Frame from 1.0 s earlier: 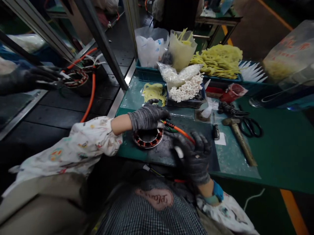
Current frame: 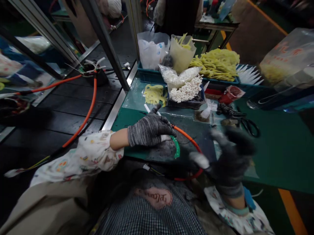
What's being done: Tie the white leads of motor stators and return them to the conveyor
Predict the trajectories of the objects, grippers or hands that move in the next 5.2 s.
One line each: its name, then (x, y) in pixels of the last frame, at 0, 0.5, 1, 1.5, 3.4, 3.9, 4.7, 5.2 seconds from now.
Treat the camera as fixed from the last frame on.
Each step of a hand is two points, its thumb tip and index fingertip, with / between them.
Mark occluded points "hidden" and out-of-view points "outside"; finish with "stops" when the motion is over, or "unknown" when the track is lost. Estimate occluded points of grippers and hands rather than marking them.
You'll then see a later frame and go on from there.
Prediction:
curved yellow insulation piece: hidden hidden hidden hidden (146, 78) (142, 94) hidden hidden
left hand: (170, 136)/(175, 136) (174, 152)/(176, 132) (155, 149)/(163, 135) (160, 128)/(158, 121) (147, 74)/(148, 78) (143, 100)/(142, 95) (142, 150)/(149, 147) (148, 147)/(155, 120)
right hand: (189, 147)/(194, 131) (177, 143)/(176, 143) (179, 117)/(172, 115) (162, 130)/(158, 127) unknown

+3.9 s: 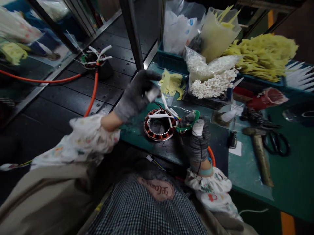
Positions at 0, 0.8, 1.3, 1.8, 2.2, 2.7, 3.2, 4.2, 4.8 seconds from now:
motor stator with white leads, green board and orange cable: (159, 125) (158, 125) (161, 128) (161, 140) (167, 142) (167, 140) (179, 140) (166, 122) (166, 121)
thin white cable tie: hidden hidden hidden hidden hidden hidden hidden (216, 99) (223, 128)
left hand: (160, 89)/(159, 82) (148, 142)/(157, 141) (156, 141)/(169, 114) (156, 152)/(164, 126) (159, 153)/(171, 130) (169, 159)/(163, 127) (175, 150)/(184, 127) (164, 133)/(167, 131) (156, 132)/(166, 133)
right hand: (195, 119)/(182, 120) (159, 130)/(155, 124) (155, 140)/(151, 134) (163, 158)/(152, 154) (166, 151)/(166, 138) (167, 152)/(169, 142) (180, 148)/(177, 142) (212, 100)/(216, 95) (270, 116)/(261, 113)

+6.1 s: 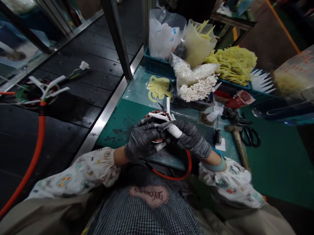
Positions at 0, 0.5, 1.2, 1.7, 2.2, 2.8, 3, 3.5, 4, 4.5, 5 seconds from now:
thin white cable tie: (164, 129) (168, 138) (163, 136) hidden hidden (172, 129) (173, 125) (173, 119) (174, 119) (173, 118) (178, 117)
thin white cable tie: hidden hidden hidden hidden hidden hidden hidden (176, 146) (164, 154) (157, 142) (159, 141)
left hand: (165, 137)/(165, 136) (164, 140)/(164, 138) (165, 140)/(162, 136) (165, 139)/(166, 135) (144, 134)/(157, 136) (152, 141)/(152, 136) (153, 139)/(152, 136) (158, 141)/(154, 138) (157, 143)/(156, 137) (155, 142)/(157, 138) (157, 142)/(154, 139)
right hand: (166, 125)/(160, 128) (165, 131)/(163, 129) (164, 142)/(159, 144) (160, 138)/(154, 141) (162, 127)/(161, 113) (183, 93)/(184, 87) (179, 93)/(180, 89) (195, 133)/(205, 138) (178, 178)/(166, 175) (155, 132)/(152, 128) (157, 131)/(154, 130)

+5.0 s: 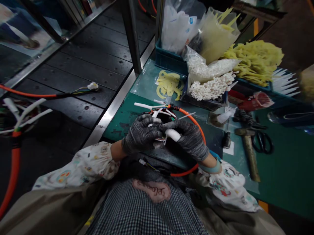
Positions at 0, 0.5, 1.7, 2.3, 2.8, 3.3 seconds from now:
motor stator with white leads, green board and orange cable: (162, 125) (162, 125) hidden (165, 136) (170, 144) (180, 136)
thin white cable tie: (186, 116) (182, 116) hidden (189, 151) hidden hidden
thin white cable tie: (164, 139) (164, 135) hidden (169, 168) (172, 173) (182, 168)
small white glue bottle: (223, 117) (223, 117) (240, 116) (175, 158) (179, 161) (198, 156)
right hand: (164, 129)/(161, 127) (162, 145)/(160, 144) (226, 117)/(229, 118) (173, 159)/(172, 148) (174, 161)/(172, 154) (190, 155)/(191, 148)

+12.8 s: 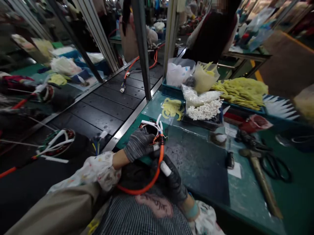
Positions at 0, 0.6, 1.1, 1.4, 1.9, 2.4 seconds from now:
motor stator with white leads, green board and orange cable: (150, 136) (160, 147) stops
left hand: (158, 145)/(154, 140) (151, 147)/(158, 153) (151, 142)/(155, 151) (148, 142)/(151, 150) (168, 150)/(178, 138) (177, 143)/(180, 141)
right hand: (162, 160)/(152, 157) (173, 160)/(167, 149) (163, 158)/(163, 153) (166, 158)/(164, 155) (188, 164)/(188, 153) (170, 170)/(167, 162)

